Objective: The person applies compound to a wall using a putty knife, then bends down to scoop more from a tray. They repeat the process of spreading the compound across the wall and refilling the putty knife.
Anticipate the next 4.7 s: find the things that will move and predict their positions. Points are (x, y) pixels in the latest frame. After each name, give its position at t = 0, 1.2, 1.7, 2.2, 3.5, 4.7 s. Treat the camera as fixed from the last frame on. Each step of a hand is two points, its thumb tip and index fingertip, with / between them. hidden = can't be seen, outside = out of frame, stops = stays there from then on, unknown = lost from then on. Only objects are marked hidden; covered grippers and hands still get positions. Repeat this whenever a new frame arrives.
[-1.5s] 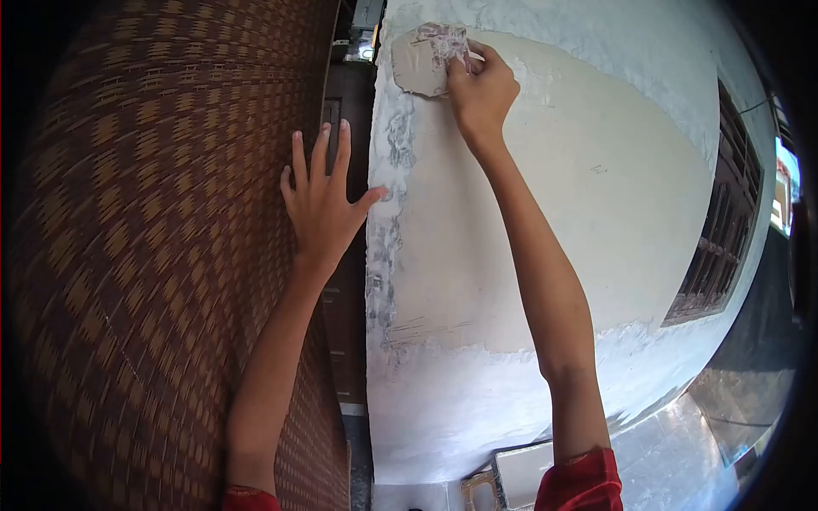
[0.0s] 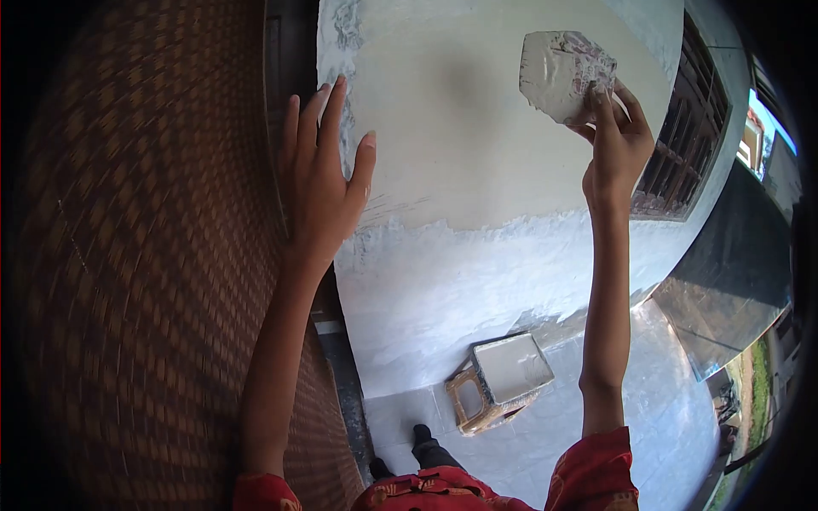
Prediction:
flat compound-coated putty scraper: (566, 77) (617, 423) (598, 387) (547, 373) (527, 384) (564, 324)
left hand: (370, 141)/(348, 85) (566, 410)/(558, 395) (547, 405)/(538, 402) (528, 413)/(520, 417) (516, 397)/(514, 404) (539, 361)/(521, 353)
right hand: (596, 92)/(605, 82) (628, 426)/(627, 423) (606, 388)/(607, 382) (554, 371)/(550, 366) (532, 379)/(526, 377) (576, 319)/(566, 316)

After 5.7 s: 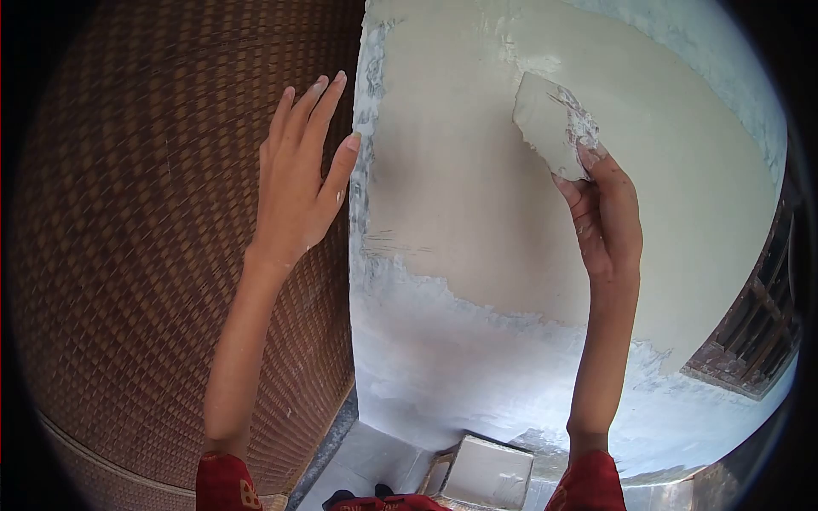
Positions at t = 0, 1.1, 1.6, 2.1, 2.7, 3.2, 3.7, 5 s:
flat compound-coated putty scraper: (556, 124) (358, 22) (373, 24) (368, 79) outside outside outside (403, 13)
left hand: (352, 138)/(338, 84) (363, 139)/(344, 101) (366, 143)/(345, 104) (366, 143)/(341, 105) (365, 131)/(337, 82) (364, 132)/(337, 83) unknown
right hand: (583, 148)/(569, 138) (380, 39)/(354, 24) (385, 44)/(364, 28) (372, 109)/(359, 88) outside outside outside (417, 9)/outside

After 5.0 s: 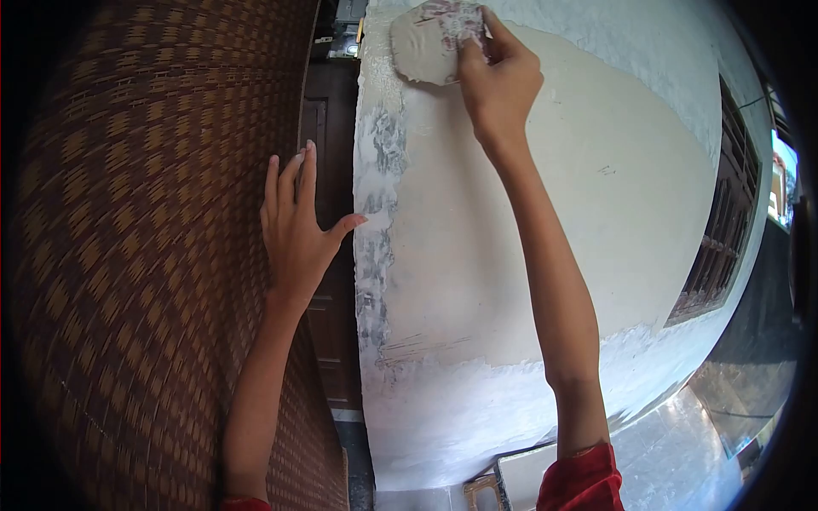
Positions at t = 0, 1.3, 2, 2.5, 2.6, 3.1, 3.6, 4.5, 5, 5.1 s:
flat compound-coated putty scraper: (436, 42) (413, 76) (403, 95) (431, 65) (513, 66) (528, 91) (537, 63) (411, 94) (416, 47) (427, 39)
right hand: (470, 41)/(491, 14) (441, 78)/(461, 44) (440, 98)/(457, 62) (460, 70)/(479, 43) (540, 77)/(557, 60) (554, 103)/(570, 86) (563, 75)/(580, 62) (440, 104)/(454, 67) (448, 53)/(468, 22) (452, 45)/(470, 16)

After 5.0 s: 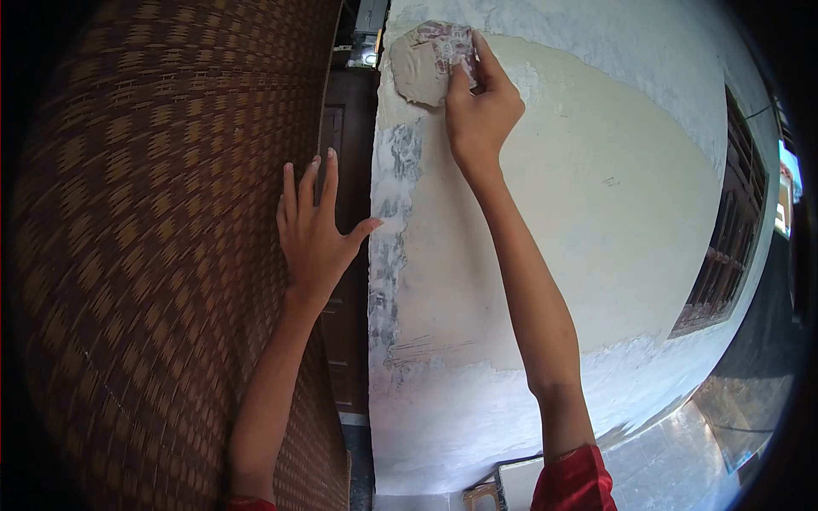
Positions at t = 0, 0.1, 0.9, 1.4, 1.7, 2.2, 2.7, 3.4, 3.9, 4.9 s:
flat compound-coated putty scraper: (432, 63) (442, 56) (453, 30) (440, 24) (426, 26) (422, 31) (435, 41) (547, 72) (454, 72) (453, 91)
right hand: (462, 69)/(480, 40) (465, 61)/(482, 34) (482, 30)/(503, 10) (466, 24)/(484, 5) (452, 22)/(470, 0) (451, 27)/(468, 8) (462, 43)/(478, 22) (573, 84)/(588, 72) (475, 76)/(492, 54) (482, 95)/(501, 68)

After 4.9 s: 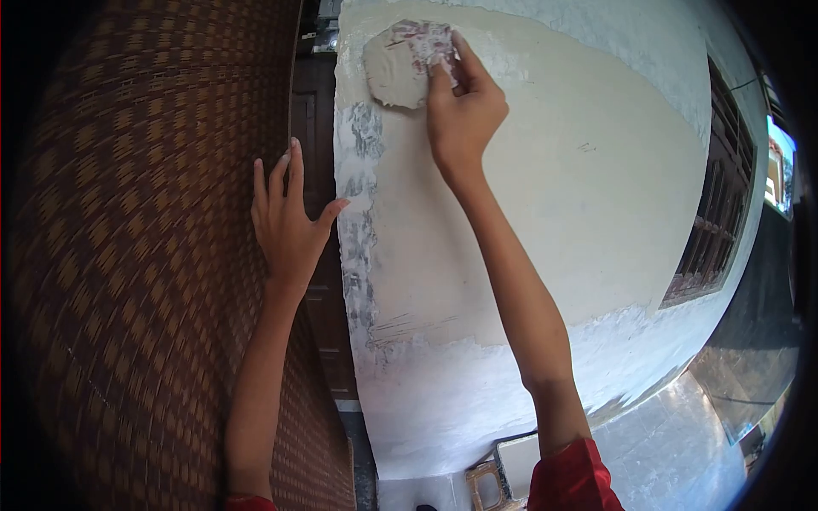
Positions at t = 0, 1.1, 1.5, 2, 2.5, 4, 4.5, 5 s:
flat compound-coated putty scraper: (408, 64) (472, 69) (533, 71) (386, 77) (400, 83) (575, 113) (370, 62) (470, 73)
right hand: (438, 65)/(456, 36) (500, 78)/(518, 60) (557, 83)/(574, 75) (409, 79)/(430, 53) (426, 87)/(449, 58) (594, 127)/(608, 120) (400, 63)/(415, 33) (502, 82)/(521, 63)

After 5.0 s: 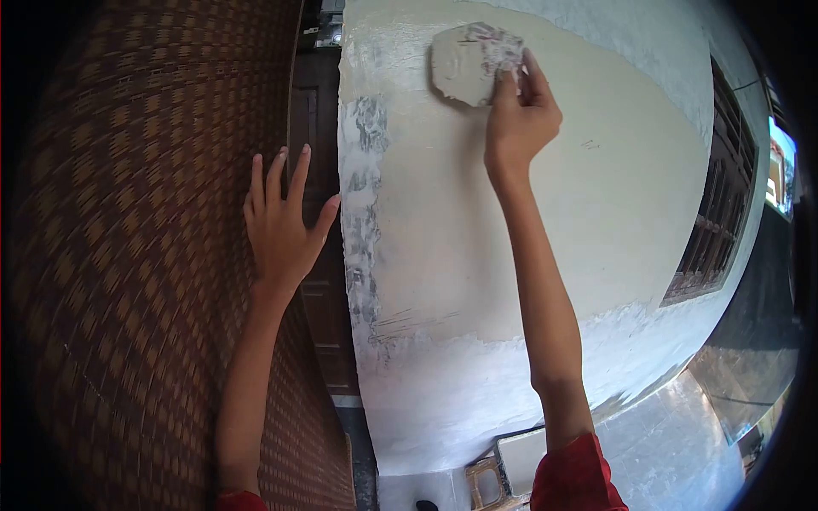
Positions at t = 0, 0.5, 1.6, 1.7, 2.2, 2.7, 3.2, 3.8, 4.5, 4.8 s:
flat compound-coated putty scraper: (474, 64) (569, 110) (624, 452) (636, 469) (637, 496) (623, 460) (588, 442) (571, 437) (556, 451) (560, 467)
right hand: (507, 73)/(526, 55) (589, 124)/(603, 117) (642, 458)/(650, 447) (650, 475)/(657, 465) (648, 497)/(650, 494) (632, 460)/(634, 457) (594, 441)/(594, 433) (575, 440)/(574, 430) (565, 453)/(559, 449) (570, 466)/(562, 465)

